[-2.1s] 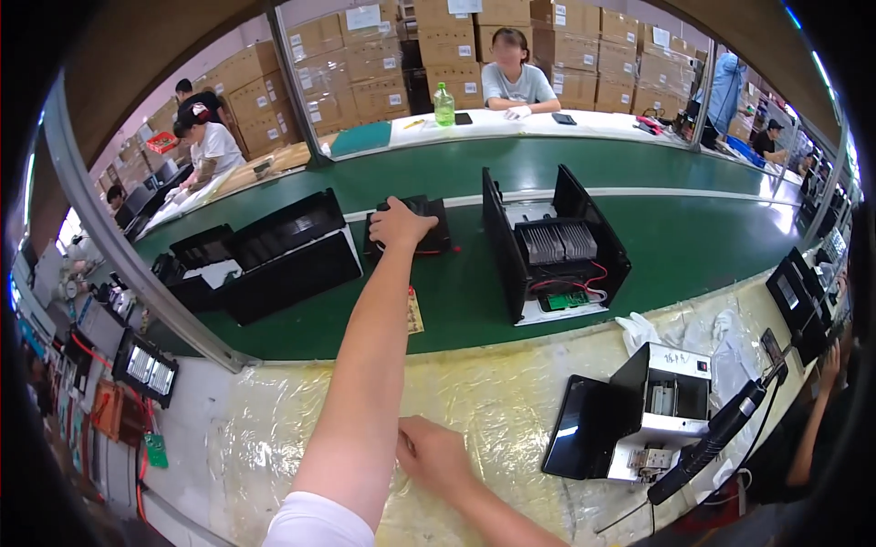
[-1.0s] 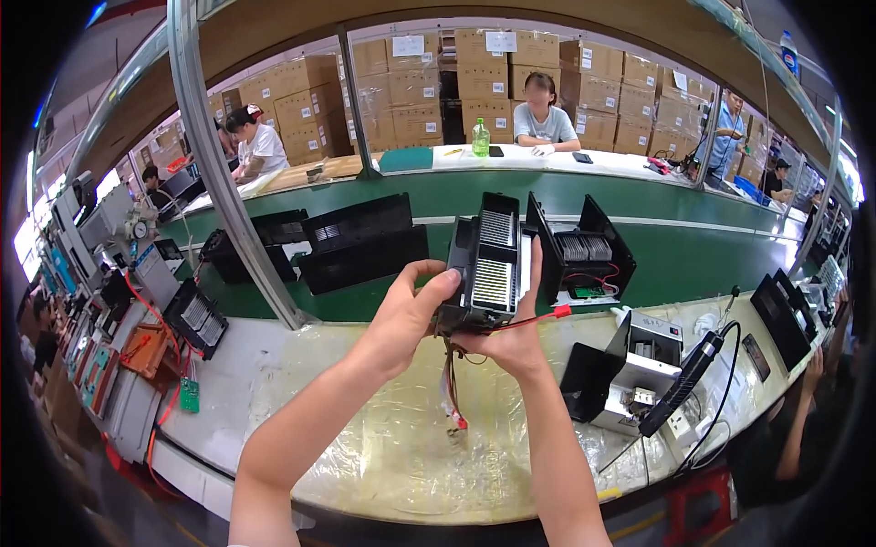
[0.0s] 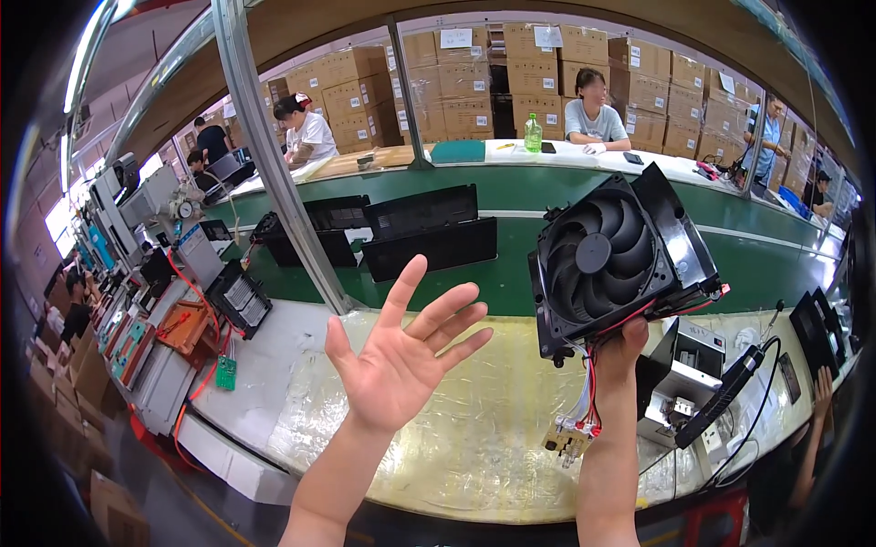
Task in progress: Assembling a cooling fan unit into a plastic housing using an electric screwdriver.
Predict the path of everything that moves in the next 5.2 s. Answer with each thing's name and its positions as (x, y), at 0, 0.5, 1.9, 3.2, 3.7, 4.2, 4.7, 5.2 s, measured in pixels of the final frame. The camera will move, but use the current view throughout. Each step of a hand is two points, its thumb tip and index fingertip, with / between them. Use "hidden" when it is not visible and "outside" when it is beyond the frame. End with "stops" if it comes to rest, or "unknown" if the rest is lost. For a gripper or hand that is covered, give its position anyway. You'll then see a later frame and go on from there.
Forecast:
black cooling fan unit with heatsink: (619, 263) (627, 250) (667, 270) hidden hidden (649, 244) (485, 338) (473, 346)
black and white plastic housing: (427, 234) (427, 234) (453, 249) (484, 351) stops
green and yellow wired circuit board: (569, 438) (572, 449) (589, 449) hidden (543, 360) (546, 382) (506, 429) (503, 438)
right hand: (639, 324)/(613, 256) (656, 319)/(617, 249) (684, 338)/(673, 285) unknown

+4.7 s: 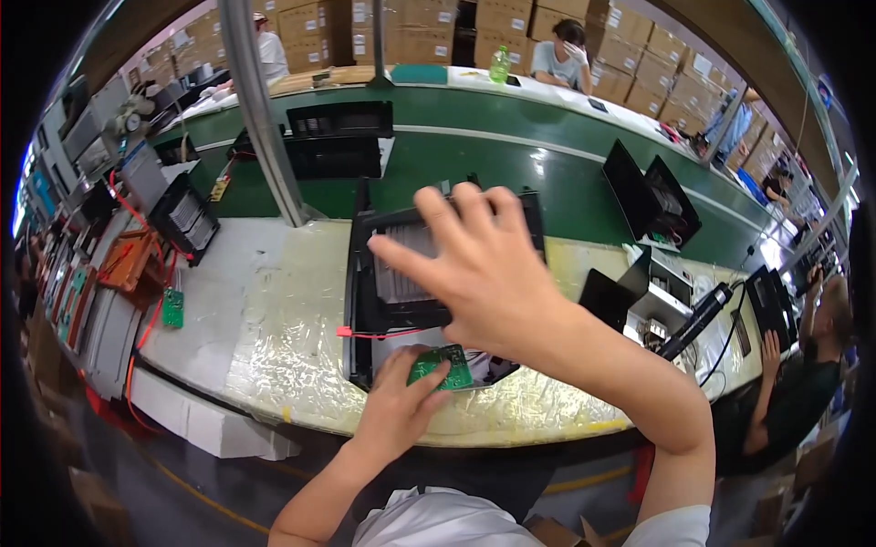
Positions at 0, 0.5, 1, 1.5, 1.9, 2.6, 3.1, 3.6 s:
black cooling fan unit with heatsink: (418, 267) (405, 277) (438, 284) stops
black electric screwdriver: (695, 323) (695, 323) (695, 323) (748, 365) (753, 305) (769, 403) (619, 324) (604, 316)
green and yellow wired circuit board: (442, 368) (439, 377) (442, 397) (413, 396) (394, 388) (440, 396) (466, 392) (470, 392)
left hand: (445, 397)/(446, 366) (433, 401)/(438, 376) (440, 421)/(443, 396) (406, 421)/(410, 396) (387, 412)/(393, 385) (438, 420)/(440, 395) (467, 417)/(471, 390) (471, 415)/(476, 388)
right hand: (455, 308)/(388, 242) (395, 306)/(361, 274) (722, 342)/(748, 333) (738, 391)/(746, 357) (718, 294)/(766, 259) (800, 381)/(767, 409) (503, 325)/(592, 256) (496, 322)/(569, 261)

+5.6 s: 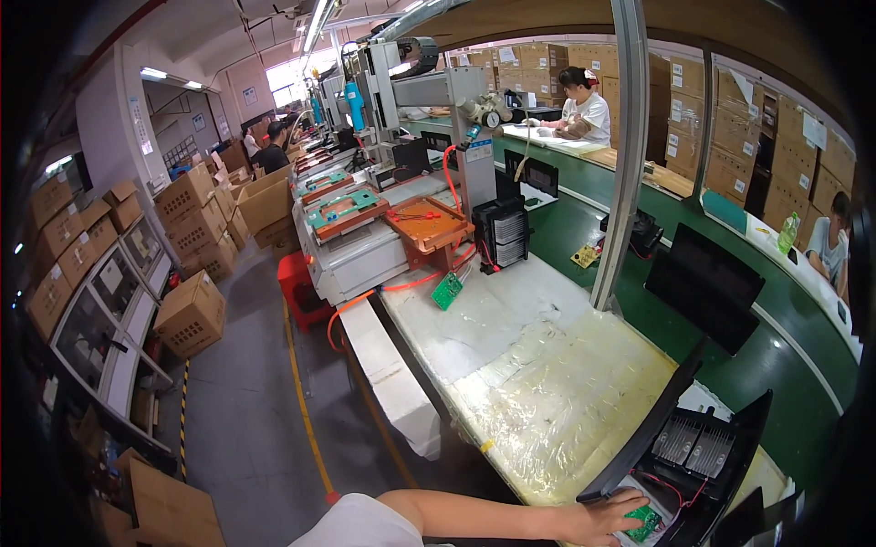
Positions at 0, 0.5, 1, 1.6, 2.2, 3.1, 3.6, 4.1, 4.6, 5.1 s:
green and yellow wired circuit board: (641, 522) (645, 521) (645, 527) (654, 537) (653, 511) stops
left hand: (609, 544)/(634, 526) (615, 543)/(641, 522) outside/(635, 528) outside/(605, 532) (554, 539)/(581, 517) outside/(610, 535) outside/(605, 536) (558, 536)/(589, 518) (552, 523)/(584, 507) (575, 537)/(605, 521)

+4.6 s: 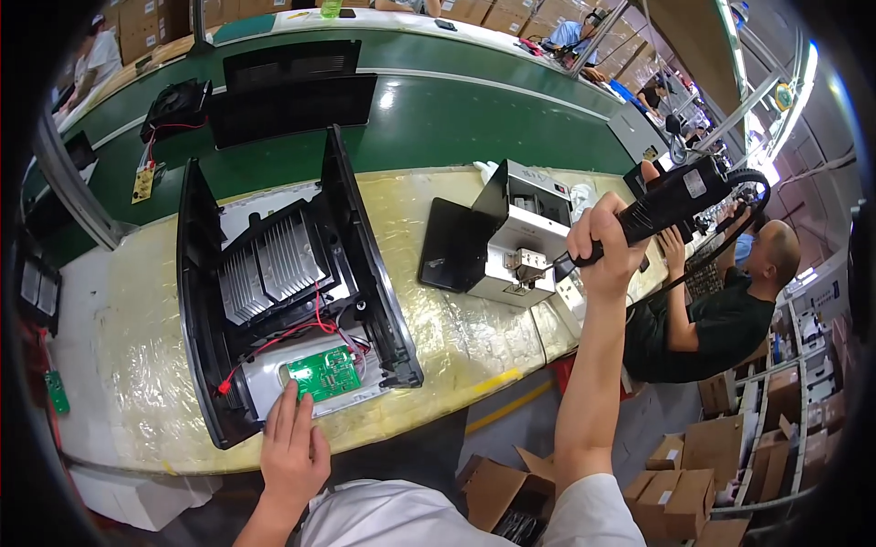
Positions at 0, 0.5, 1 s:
black electric screwdriver: (657, 209) (767, 362) (557, 377)
left hand: (311, 434)/(305, 399) (339, 423)/(335, 389) (361, 431)/(362, 395)
right hand: (606, 210)/(645, 161) (746, 357)/(759, 314) (392, 393)/(482, 291)

